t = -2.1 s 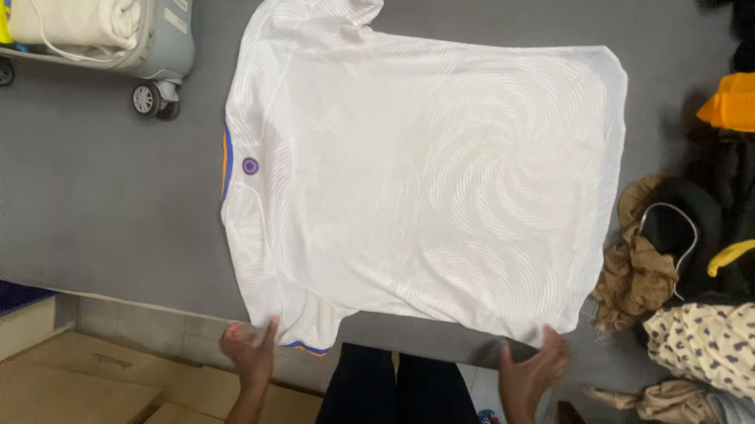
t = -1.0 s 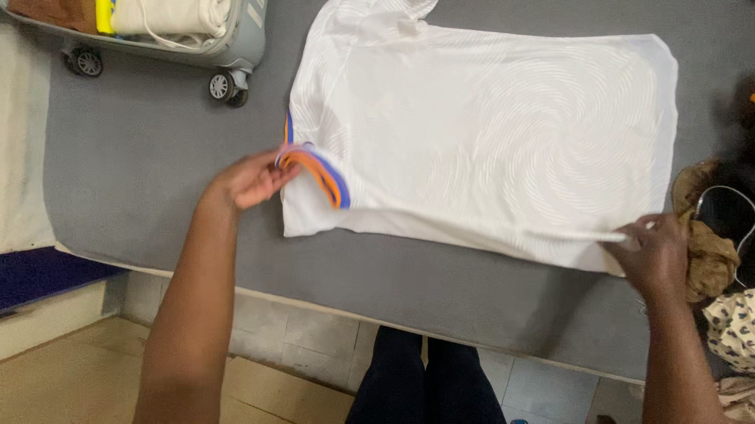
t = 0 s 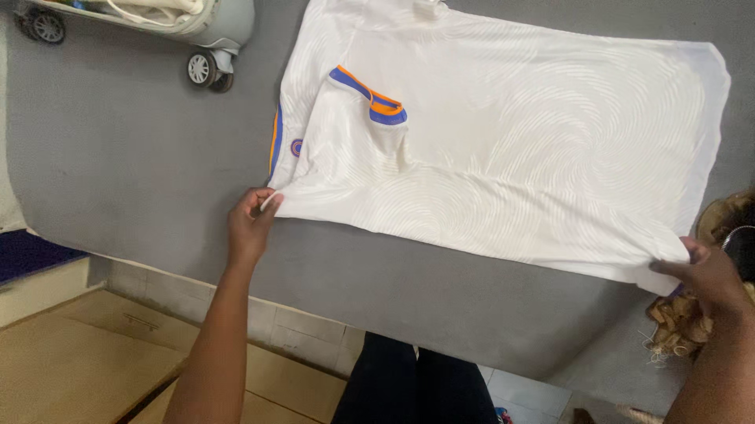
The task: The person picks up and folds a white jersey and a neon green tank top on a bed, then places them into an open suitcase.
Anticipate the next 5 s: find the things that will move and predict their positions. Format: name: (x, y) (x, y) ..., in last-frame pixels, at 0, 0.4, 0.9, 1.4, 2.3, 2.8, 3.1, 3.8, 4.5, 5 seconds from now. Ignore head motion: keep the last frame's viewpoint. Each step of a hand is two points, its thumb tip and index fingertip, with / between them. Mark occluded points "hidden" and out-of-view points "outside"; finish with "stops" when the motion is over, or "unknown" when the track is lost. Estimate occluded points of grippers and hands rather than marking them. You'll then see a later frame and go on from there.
white jersey with blue and orange trim: (490, 144) (491, 141) (476, 140) (472, 140) (471, 133) (473, 132) (513, 149) (497, 142) (497, 164) (490, 155)
left hand: (282, 197)/(277, 196) (288, 215)/(279, 193) (397, 221)/(344, 194) (375, 229)/(316, 201) (302, 239)/(281, 222) (341, 227)/(320, 205) (401, 209)/(374, 176) outside (309, 138)/(319, 122) (313, 166)/(325, 151)
right hand: (648, 267)/(668, 249) (663, 259)/(683, 236) (554, 238)/(597, 221) (412, 171)/(430, 124) (393, 235)/(386, 231) (367, 208)/(378, 173) (422, 173)/(443, 134) (690, 26)/(700, 17) (696, 167)/(693, 165) (369, 191)/(377, 120)

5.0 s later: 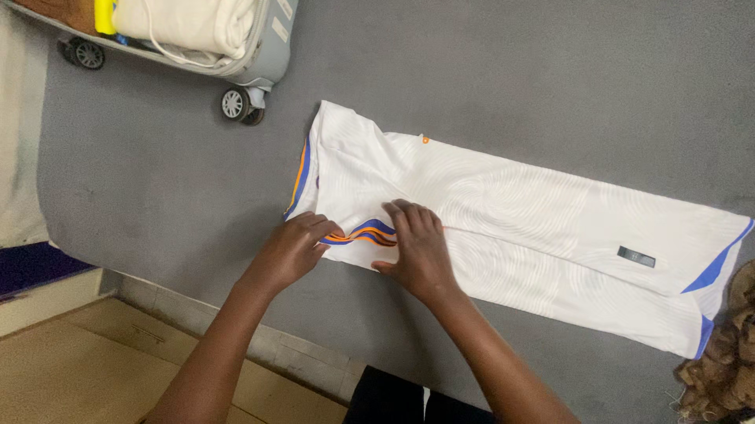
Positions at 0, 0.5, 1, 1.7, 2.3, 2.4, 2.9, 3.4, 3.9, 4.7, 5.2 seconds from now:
white jersey with blue and orange trim: (501, 231) (492, 234) (509, 238) (532, 239) (573, 257) (572, 255) (580, 263) (578, 262) (495, 234) (467, 229) (464, 231)
left hand: (324, 246)/(337, 232) (377, 198)/(378, 183) (374, 137)/(368, 127) (419, 171)/(379, 127) (693, 387)/(743, 317) (734, 391)/outside outside (659, 261)/(671, 237) (530, 255)/(505, 202) (486, 309)/(457, 309) (569, 327)/(596, 290)
right hand: (377, 268)/(389, 204) (375, 221)/(390, 203) (464, 183)/(501, 154) (541, 223)/(585, 200) outside (752, 412)/(750, 398) (749, 343)/(713, 309) (695, 306)/(718, 274) (524, 255)/(541, 222) (571, 336)/(565, 333) (607, 217)/(619, 218)

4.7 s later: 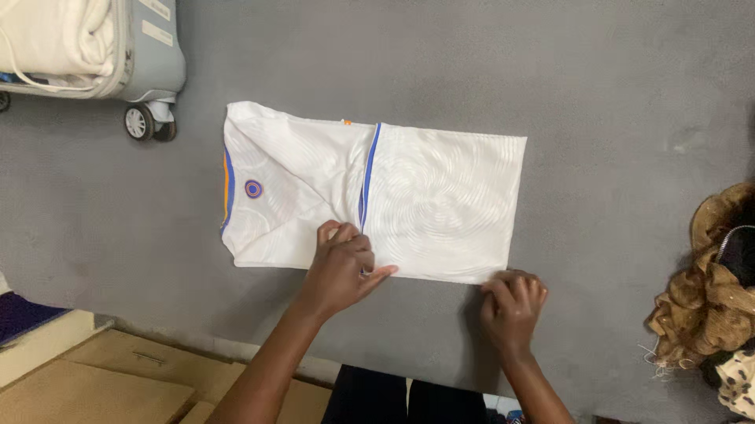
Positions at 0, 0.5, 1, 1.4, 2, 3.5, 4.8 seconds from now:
white jersey with blue and orange trim: (372, 198) (366, 200) (289, 206) (286, 206) (280, 175) outside outside
left hand: (391, 275)/(362, 280) (483, 280)/(498, 238) (332, 276)/(344, 252) (257, 256)/(262, 247) (284, 179)/(266, 146) outside/(172, 369) outside
right hand: (495, 289)/(487, 287) (505, 161)/(516, 160) (359, 116)/(360, 111) (231, 148)/(231, 146) (292, 189)/(309, 154) outside outside

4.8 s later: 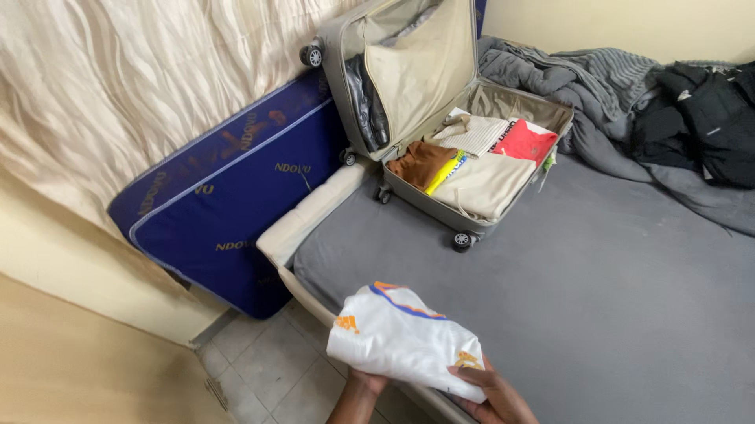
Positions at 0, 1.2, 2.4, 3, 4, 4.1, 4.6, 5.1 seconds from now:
white jersey with blue and orange trim: (403, 342) (453, 167) (427, 165) (424, 168) (428, 163) (427, 162) (426, 167) (431, 172)
left hand: (360, 310)/(386, 301) (421, 154)/(444, 158) (403, 175)/(409, 179) (402, 181)/(394, 179) (421, 170)/(412, 163) (425, 166)/(423, 159) (415, 195)/(419, 174) (413, 194)/(413, 183)
right hand: (453, 365)/(456, 340) (472, 189)/(488, 185) (440, 174)/(446, 176) (438, 172)/(445, 167) (425, 167)/(432, 156) (426, 167)/(432, 158) (428, 168)/(432, 158) (432, 170)/(438, 161)

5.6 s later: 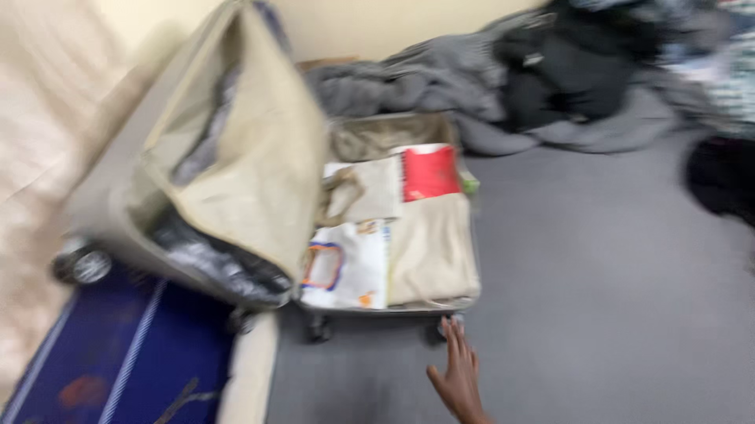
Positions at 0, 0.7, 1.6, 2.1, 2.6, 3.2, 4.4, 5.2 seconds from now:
left hand: outside/(424, 404) outside outside outside outside outside outside outside
right hand: (432, 372)/(447, 322) outside outside outside outside outside outside outside

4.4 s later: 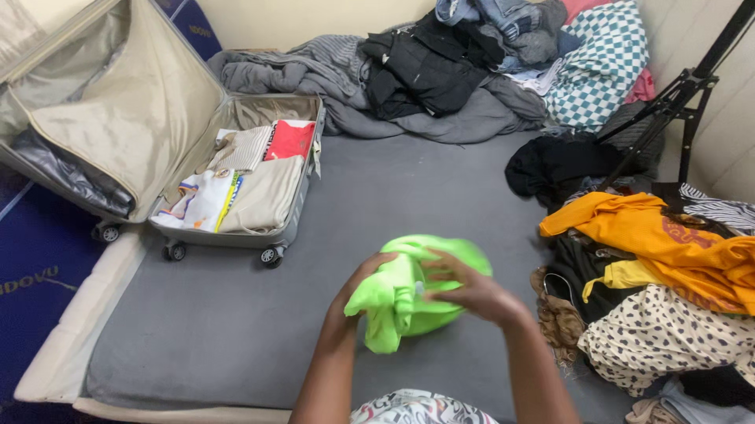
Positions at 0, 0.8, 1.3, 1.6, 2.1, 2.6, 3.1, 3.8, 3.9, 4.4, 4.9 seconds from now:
neon green tank top: (415, 286) (444, 296) (443, 301) (438, 302) (460, 292) (417, 322) (445, 296) (420, 302) (418, 294) (427, 289) (469, 300)
left hand: (393, 254)/(410, 258) (380, 238)/(378, 232) (419, 256)/(427, 249) (431, 280)/(429, 255) (390, 273)/(406, 276) (415, 239)/(452, 254) (401, 276)/(407, 274) (399, 245)/(423, 243) (391, 243)/(414, 238) (377, 270)/(382, 281) (444, 277)/(438, 267)
right hand: (431, 297)/(429, 252) (504, 229)/(476, 234) (468, 246)/(459, 253) (478, 241)/(466, 252) (550, 228)/(533, 232) (436, 308)/(441, 253) (498, 242)/(485, 241) (464, 268)/(456, 285) (454, 287)/(444, 288) (488, 263)/(475, 258) (509, 246)/(497, 254)

